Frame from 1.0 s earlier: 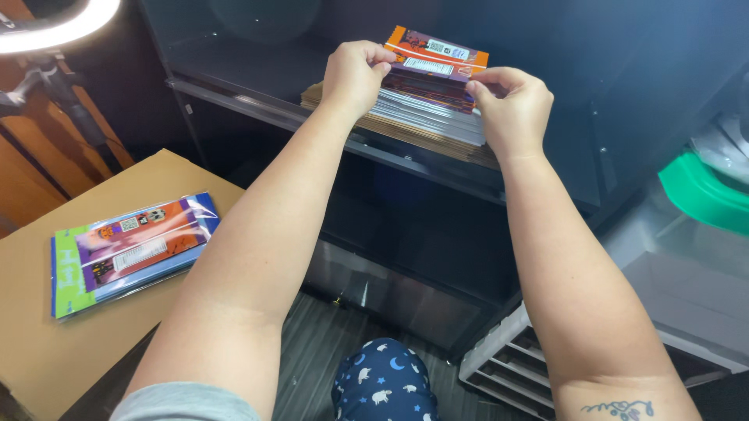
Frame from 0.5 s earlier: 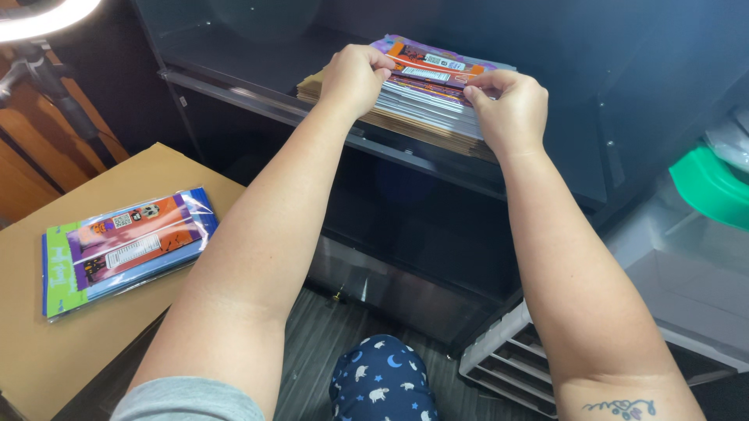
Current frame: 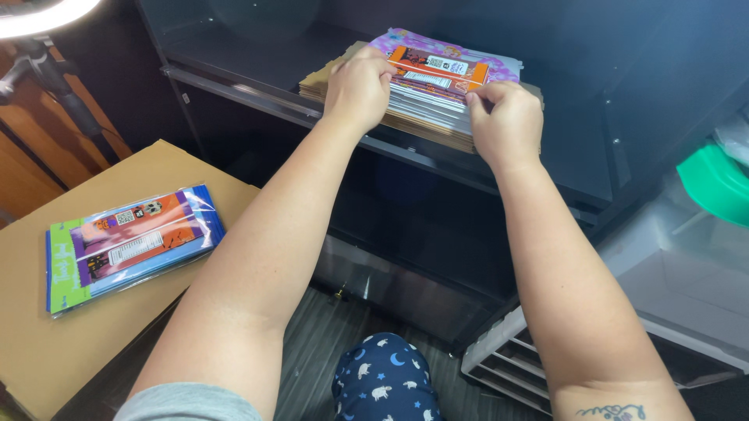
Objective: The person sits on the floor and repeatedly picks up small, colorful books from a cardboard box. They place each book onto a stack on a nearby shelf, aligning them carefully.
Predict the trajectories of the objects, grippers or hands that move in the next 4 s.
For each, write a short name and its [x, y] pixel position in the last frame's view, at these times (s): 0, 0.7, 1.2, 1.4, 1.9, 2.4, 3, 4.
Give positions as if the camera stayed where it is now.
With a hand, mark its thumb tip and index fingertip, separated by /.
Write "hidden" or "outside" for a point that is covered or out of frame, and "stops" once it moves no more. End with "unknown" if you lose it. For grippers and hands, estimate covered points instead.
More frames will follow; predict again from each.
left hand: [386, 71]/[395, 73] [387, 103]/[398, 68] [384, 100]/[398, 68] [377, 89]/[389, 62] [175, 143]/[172, 125] [71, 277]/[66, 267] [91, 288]/[73, 276] [87, 283]/[73, 270]
right hand: [470, 94]/[471, 96] [477, 96]/[476, 99] [479, 99]/[476, 99] [480, 102]/[478, 94] [330, 118]/[322, 108] [185, 239]/[175, 214] [184, 253]/[186, 220] [182, 239]/[180, 225]

